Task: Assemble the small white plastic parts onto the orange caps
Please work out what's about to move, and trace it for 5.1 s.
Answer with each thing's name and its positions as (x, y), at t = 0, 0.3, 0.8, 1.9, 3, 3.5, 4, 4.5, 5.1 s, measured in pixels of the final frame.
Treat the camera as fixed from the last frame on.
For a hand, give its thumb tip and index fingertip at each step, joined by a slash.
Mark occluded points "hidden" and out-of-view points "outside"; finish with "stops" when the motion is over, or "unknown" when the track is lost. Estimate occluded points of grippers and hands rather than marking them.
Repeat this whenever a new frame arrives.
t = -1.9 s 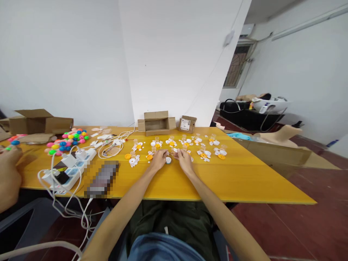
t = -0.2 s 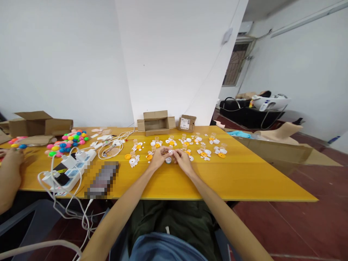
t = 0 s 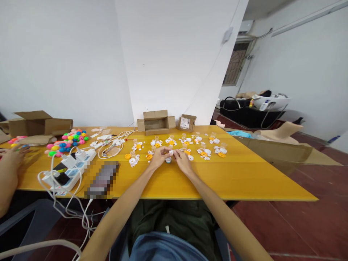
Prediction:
left hand: (174, 154)/(172, 152) (175, 153)/(173, 152) (166, 153)/(169, 150) (164, 155)/(170, 156) stops
right hand: (171, 149)/(173, 158) (170, 149)/(173, 158) (173, 150)/(172, 156) (174, 157)/(172, 157) (180, 156)/(175, 154) (179, 158)/(173, 159) (177, 159)/(169, 156) (174, 156)/(168, 152) (174, 155)/(170, 155)

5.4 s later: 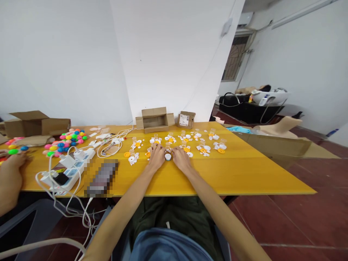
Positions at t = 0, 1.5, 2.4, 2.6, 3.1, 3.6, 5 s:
left hand: (162, 153)/(166, 153) (168, 158)/(170, 154) (171, 154)/(172, 153) (171, 154)/(172, 153) (168, 150)/(170, 153) (165, 149)/(168, 153) (166, 152)/(170, 153)
right hand: (174, 154)/(169, 154) (169, 160)/(166, 153) (169, 157)/(167, 152) (168, 158)/(167, 153) (168, 157)/(168, 152) (168, 159)/(167, 155) (169, 161)/(166, 156)

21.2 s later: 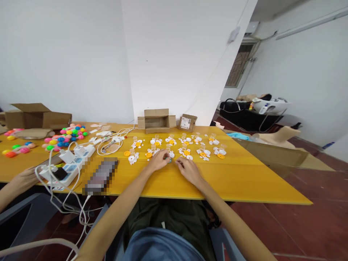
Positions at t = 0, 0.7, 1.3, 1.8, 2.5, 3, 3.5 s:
right hand: (176, 163)/(174, 165) (172, 161)/(169, 163) (172, 161)/(169, 163) (175, 160)/(172, 160) (173, 159)/(169, 159) (171, 161)/(167, 163) (170, 160)/(167, 162)

